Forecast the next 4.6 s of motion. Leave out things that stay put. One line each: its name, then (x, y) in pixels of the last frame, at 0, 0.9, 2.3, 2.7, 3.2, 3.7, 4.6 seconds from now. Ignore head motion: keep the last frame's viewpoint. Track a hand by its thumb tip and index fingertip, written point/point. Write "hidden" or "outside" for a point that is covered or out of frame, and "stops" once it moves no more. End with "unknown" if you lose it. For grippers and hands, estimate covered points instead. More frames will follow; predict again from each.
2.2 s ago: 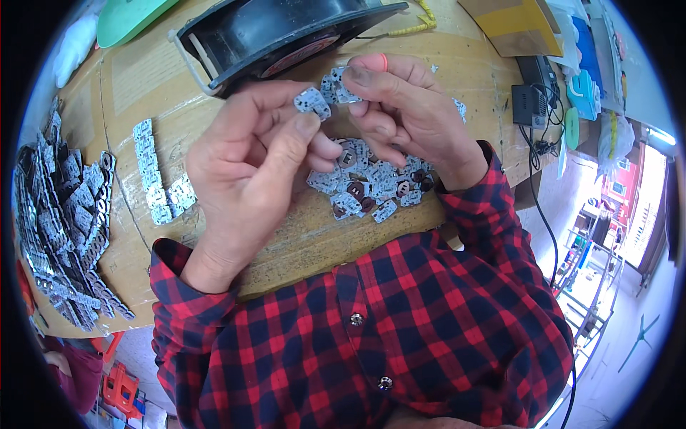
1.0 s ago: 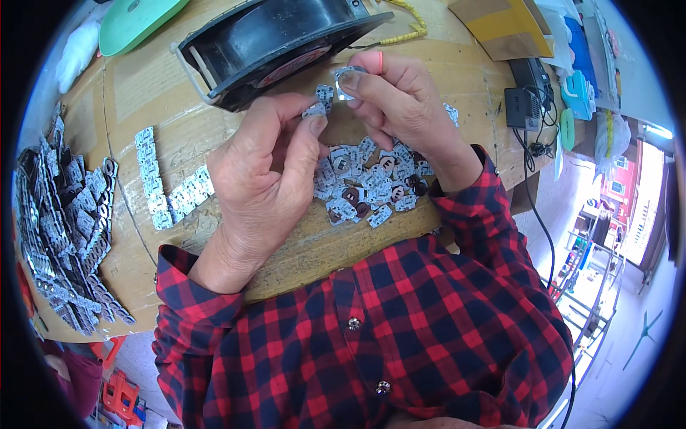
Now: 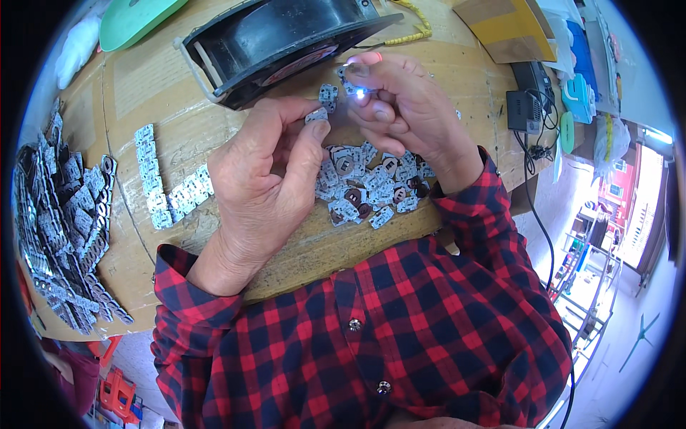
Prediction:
small white LED circuit board: (353, 83) (344, 117) hidden hidden hidden hidden hidden
small white LED circuit board: (316, 116) (323, 122) (316, 121) (328, 128) (341, 124) (361, 79) (337, 121)
left hand: (319, 129)/(314, 113) (320, 135)/(324, 120) (312, 129)/(314, 111) (327, 136)/(329, 123) (320, 124)/(334, 112) (322, 138)/(328, 116) (326, 144)/(315, 115)
right hand: (357, 68)/(371, 93) (345, 95)/(347, 120) (344, 121)/(338, 132) (339, 125)/(344, 149) (349, 101)/(356, 142) (369, 62)/(381, 102) (342, 95)/(356, 132)

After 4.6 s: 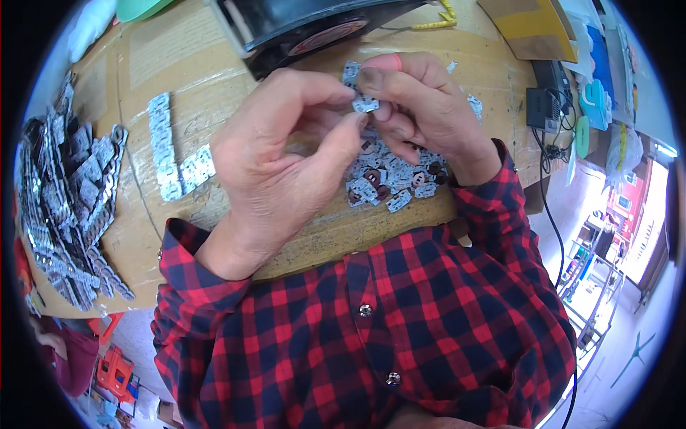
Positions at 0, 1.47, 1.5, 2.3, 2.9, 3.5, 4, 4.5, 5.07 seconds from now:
long white circuit board strip: (198, 168) (290, 150) (282, 140) (286, 137) (328, 136) (328, 145) (328, 119) (327, 98) (325, 98)
small white LED circuit board: hidden hidden hidden hidden hidden hidden (363, 103) (352, 94) (379, 71)
left hand: (351, 121)/(343, 89) (249, 148)/(251, 130) (243, 150)/(247, 133) (236, 160)/(237, 154) (310, 132)/(294, 113) (334, 124)/(336, 129) (328, 124)/(331, 114) (305, 113)/(322, 84) (308, 109)/(319, 85)
right hand: (370, 72)/(382, 111) (368, 114)/(365, 135) (370, 111)/(366, 134) (376, 105)/(367, 133) (367, 107)/(368, 133) (358, 96)/(346, 116) (365, 81)/(355, 108) (357, 85)/(347, 104) (382, 58)/(379, 77)

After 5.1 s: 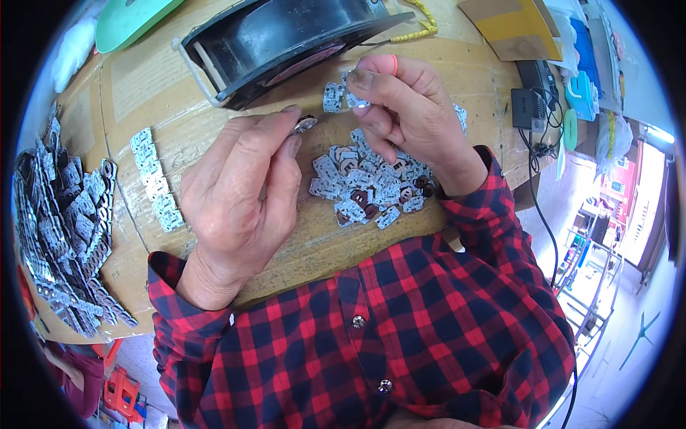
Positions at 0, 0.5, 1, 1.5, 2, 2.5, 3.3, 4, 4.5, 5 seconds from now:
long white circuit board strip: (303, 125) (301, 125) (269, 142) (231, 147) (232, 147) (253, 180) (246, 160) (229, 167) (242, 182) (249, 179)
small white LED circuit board: (356, 92) (352, 95) (308, 130) (281, 129) (285, 149) (289, 195) (298, 265) stops
small white LED circuit board: hidden hidden hidden hidden hidden hidden (287, 145) (279, 134) (291, 158) (294, 172)
silver coin battery: hidden (359, 86) (320, 118) (287, 120) (299, 142) hidden hidden hidden hidden (310, 153)
left hand: (288, 137)/(296, 114) (286, 137)/(293, 115) (258, 155)/(261, 136) (234, 153)/(233, 134) (242, 164)/(248, 144) (261, 185)/(264, 175) (250, 164)/(243, 136) (244, 155)/(239, 142) (251, 172)/(254, 154) (262, 177)/(268, 149)
right hand: (358, 77)/(357, 97) (356, 86)/(355, 107) (303, 126)/(313, 136) (277, 125)/(292, 145) (293, 156)/(311, 155) (300, 168)/(319, 174) (293, 117)/(302, 165) (281, 120)/(290, 148) (292, 135)/(305, 158) (305, 164)/(319, 162)

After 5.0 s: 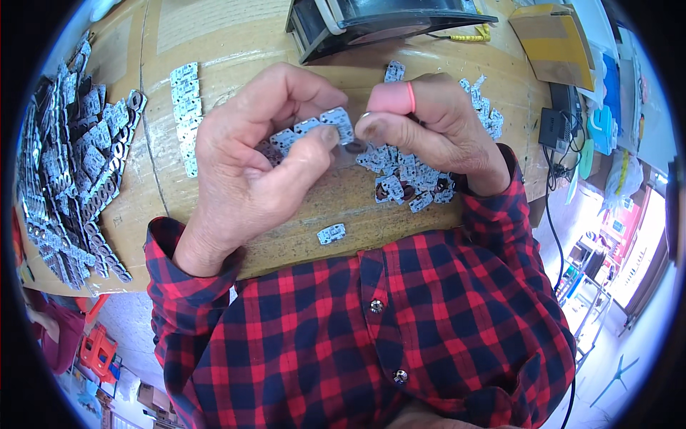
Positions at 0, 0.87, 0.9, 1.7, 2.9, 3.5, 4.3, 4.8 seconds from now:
long white circuit board strip: (305, 132) (302, 133) (301, 128) (308, 103) (296, 101) (294, 94) (304, 113) (315, 110)
small white LED circuit board: (352, 135) (352, 160) (352, 160) (352, 160) (352, 160) (352, 160) hidden hidden
small white LED circuit board: hidden hidden hidden (354, 83) (348, 95) (338, 92) (335, 165) (335, 165)
left hand: (320, 132)/(332, 106) (322, 120)/(327, 91) (322, 121)/(324, 99) (301, 88)/(315, 74) (294, 105)/(299, 74) (297, 105)/(300, 83) (314, 115)/(325, 104) (318, 105)/(324, 83)
right hand: (362, 130)/(373, 132) (346, 149)/(359, 135) (347, 143)/(359, 133) (373, 63)/(356, 105) (355, 83)/(356, 113) (345, 85)/(335, 102) (353, 105)/(357, 126) (341, 127)/(346, 118)

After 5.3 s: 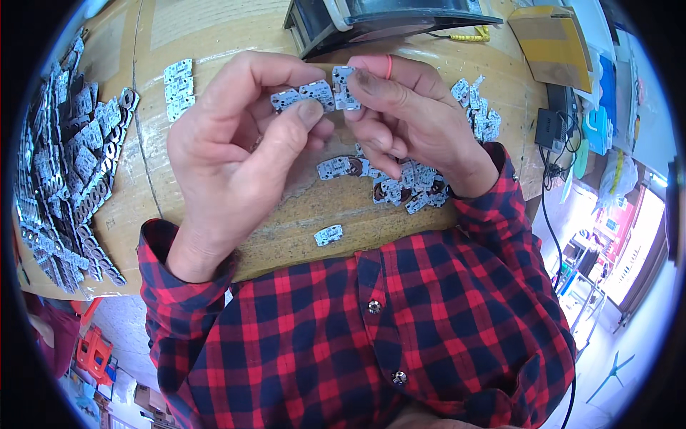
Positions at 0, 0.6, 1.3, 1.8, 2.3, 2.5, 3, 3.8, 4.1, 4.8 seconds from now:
long white circuit board strip: (301, 99) (289, 86) (296, 86) (303, 99) (317, 109) (321, 99) (326, 101) (315, 92) (306, 84) (311, 85)
small white LED circuit board: (345, 88) (342, 93) (337, 83) (339, 91) hidden hidden hidden (321, 154) stops
left hand: (312, 104)/(312, 78) (290, 95)/(292, 63) (298, 91)/(301, 63) (302, 106)/(310, 84) (317, 124)/(328, 100) (322, 105)/(327, 76) (323, 105)/(325, 84) (314, 106)/(317, 77) (307, 99)/(307, 69) (302, 95)/(301, 67)
right hand: (355, 77)/(348, 111) (350, 82)/(348, 113) (344, 69)/(344, 105) (346, 75)/(343, 109) (355, 107)/(358, 123) (347, 114)/(348, 129) (350, 109)/(352, 120) (350, 74)/(352, 119) (347, 79)/(350, 120) (347, 76)/(345, 113)

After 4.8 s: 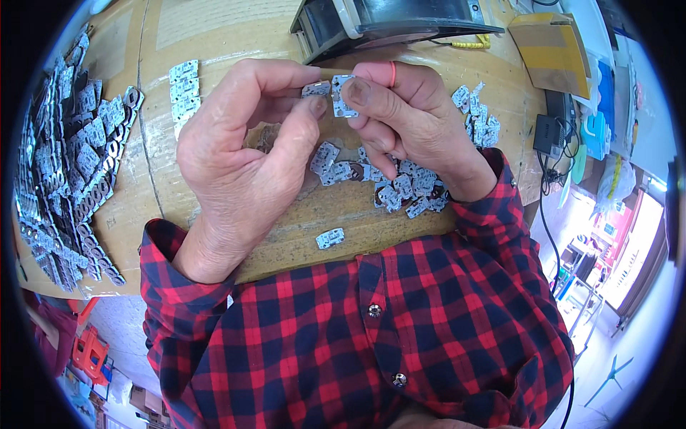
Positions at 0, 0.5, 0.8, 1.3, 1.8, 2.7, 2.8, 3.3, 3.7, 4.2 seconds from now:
long white circuit board strip: (316, 90) (311, 88) (311, 89) (311, 98) (335, 108) (345, 118) (344, 112) (343, 93) (336, 86) (340, 89)
left hand: (307, 100)/(307, 72) (307, 101)/(307, 72) (307, 102)/(307, 78) (303, 105)/(305, 86) (335, 114)/(339, 91) (332, 112)/(343, 94) (331, 105)/(342, 91) (330, 116)/(328, 80) (325, 108)/(322, 80) (328, 112)/(321, 91)
right hand: (351, 82)/(349, 118) (345, 87)/(346, 113) (343, 95)/(343, 111) (346, 105)/(348, 124) (358, 114)/(362, 135) (357, 102)/(356, 140) (355, 95)/(354, 132) (355, 76)/(351, 117) (350, 74)/(345, 110) (353, 79)/(350, 114)

